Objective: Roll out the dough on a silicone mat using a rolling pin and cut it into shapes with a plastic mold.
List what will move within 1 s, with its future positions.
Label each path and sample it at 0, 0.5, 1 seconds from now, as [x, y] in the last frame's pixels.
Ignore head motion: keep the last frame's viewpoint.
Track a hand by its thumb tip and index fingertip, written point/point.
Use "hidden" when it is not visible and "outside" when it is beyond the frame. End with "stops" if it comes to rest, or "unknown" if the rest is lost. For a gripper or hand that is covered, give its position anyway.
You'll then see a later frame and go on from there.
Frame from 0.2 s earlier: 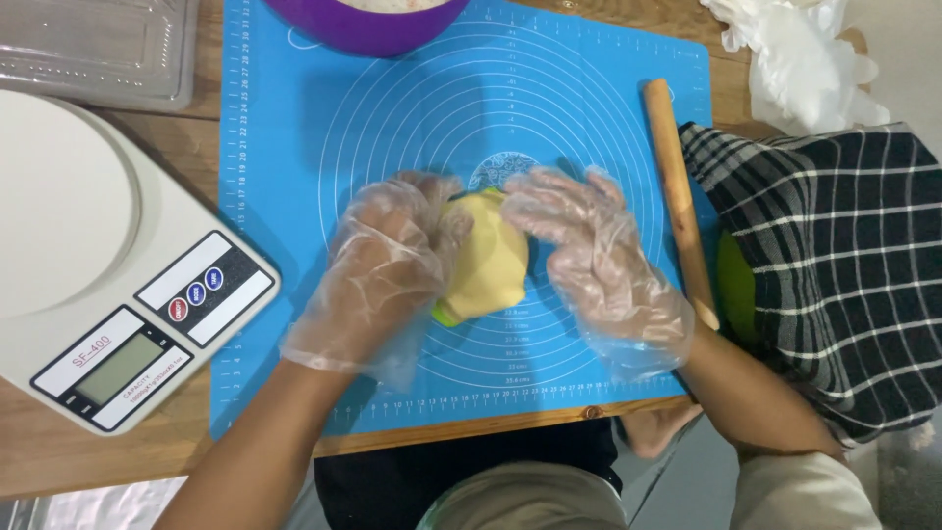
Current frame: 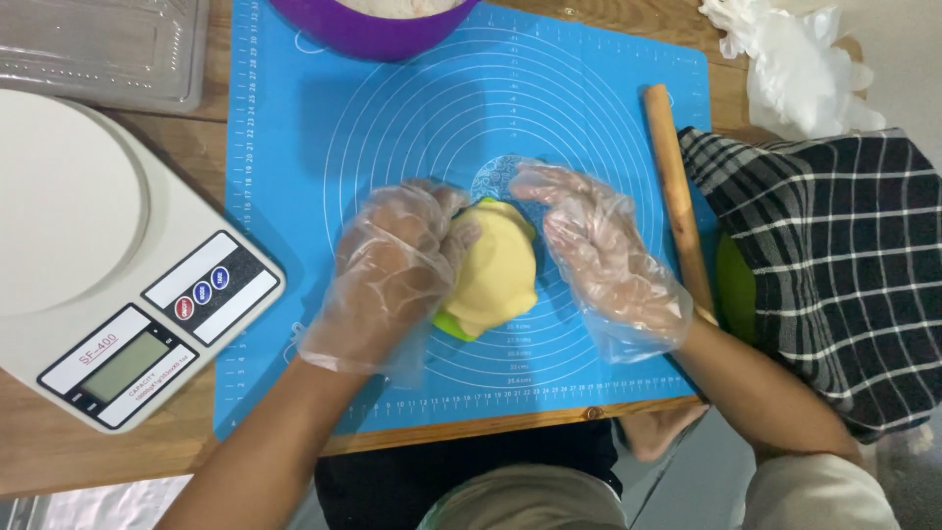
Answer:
left hand: [473, 218]/[455, 216] [476, 233]/[449, 242] [476, 224]/[450, 197]
right hand: [546, 219]/[514, 186] [481, 229]/[487, 167] [516, 209]/[516, 151]

